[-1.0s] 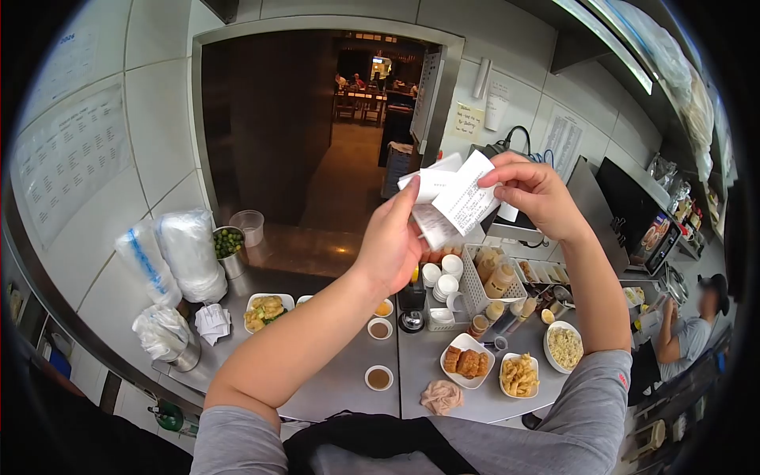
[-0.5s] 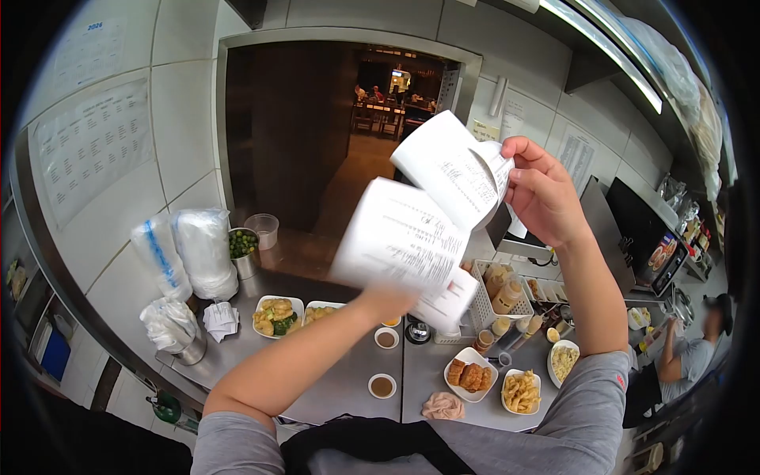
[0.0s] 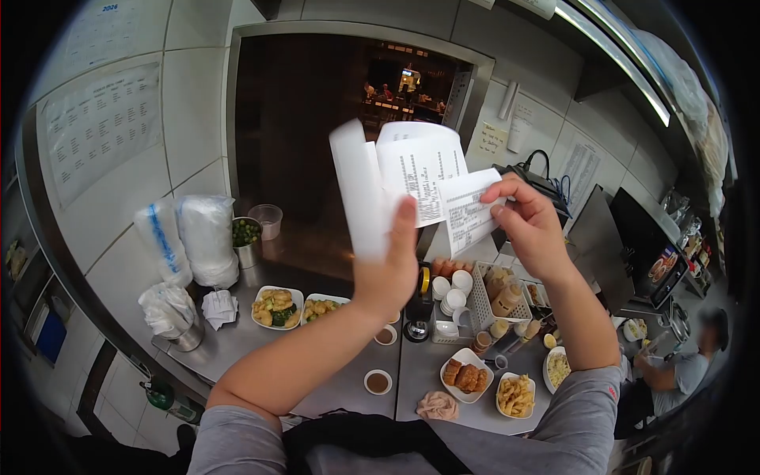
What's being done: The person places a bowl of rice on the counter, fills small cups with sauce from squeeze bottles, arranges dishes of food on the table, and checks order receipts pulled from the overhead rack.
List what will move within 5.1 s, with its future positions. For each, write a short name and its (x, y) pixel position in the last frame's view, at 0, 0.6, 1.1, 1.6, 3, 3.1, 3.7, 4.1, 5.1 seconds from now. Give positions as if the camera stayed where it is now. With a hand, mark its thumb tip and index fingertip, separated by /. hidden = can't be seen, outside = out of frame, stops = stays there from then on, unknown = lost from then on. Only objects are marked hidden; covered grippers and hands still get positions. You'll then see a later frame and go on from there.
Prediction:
white order receipt: (360, 190) (409, 153) (467, 220) (400, 198) (504, 278) (515, 276) (500, 310) (247, 285) (204, 307)
white order receipt: (419, 172) (443, 202) (443, 165) (473, 148) (469, 254) (478, 255) (547, 26) (571, 23) (288, 308)
white order receipt: (471, 209) (455, 280) (446, 232) (438, 194) (502, 330) (502, 341) (561, 74) (581, 46) (321, 355)
left hand: (412, 202)/(417, 189) (390, 189)/(393, 177) (389, 188)/(385, 180) (380, 174)/(368, 181) (359, 260)/(396, 263) (368, 271)/(401, 267) (338, 255)/(319, 235) (256, 257)/(256, 250) (220, 322)/(210, 299)
right hand: (496, 210)/(484, 201) (472, 266)/(455, 251) (393, 214)/(400, 182) (463, 161)/(449, 152) (471, 276)/(456, 260) (468, 292)/(456, 267) (563, 33)/(565, 47) (589, 20)/(590, 29) (297, 314)/(289, 310)

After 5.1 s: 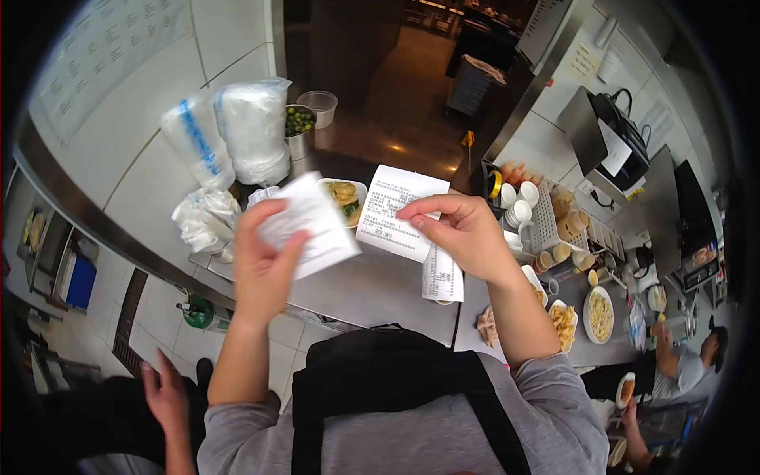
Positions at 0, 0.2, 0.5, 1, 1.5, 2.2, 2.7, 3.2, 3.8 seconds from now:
white order receipt: (309, 226) (252, 204) (290, 254) (238, 235) (233, 238) (229, 240) (316, 78) (303, 84) (288, 92)
white order receipt: (400, 213) (393, 213) (328, 215) (272, 201) hidden hidden (427, 288) (414, 273) (396, 252)
white order receipt: (443, 275) (445, 274) (382, 278) (324, 255) (269, 227) (142, 311) hidden hidden hidden
left hand: (301, 235)/(287, 205) (256, 229)/(267, 213) (309, 245)/(325, 237) (261, 221)/(281, 222) (316, 252)/(321, 244) (269, 243)/(274, 248) (321, 95)/(322, 95) (338, 86)/(336, 73) (388, 244)/(407, 262)
right hand: (414, 222)/(402, 216) (412, 219)/(394, 214) (350, 235)/(328, 225) (307, 211)/(295, 181) (276, 205)/(272, 183) (144, 314)/(145, 313) (438, 306)/(438, 298) (443, 386)/(443, 383) (402, 288)/(407, 267)

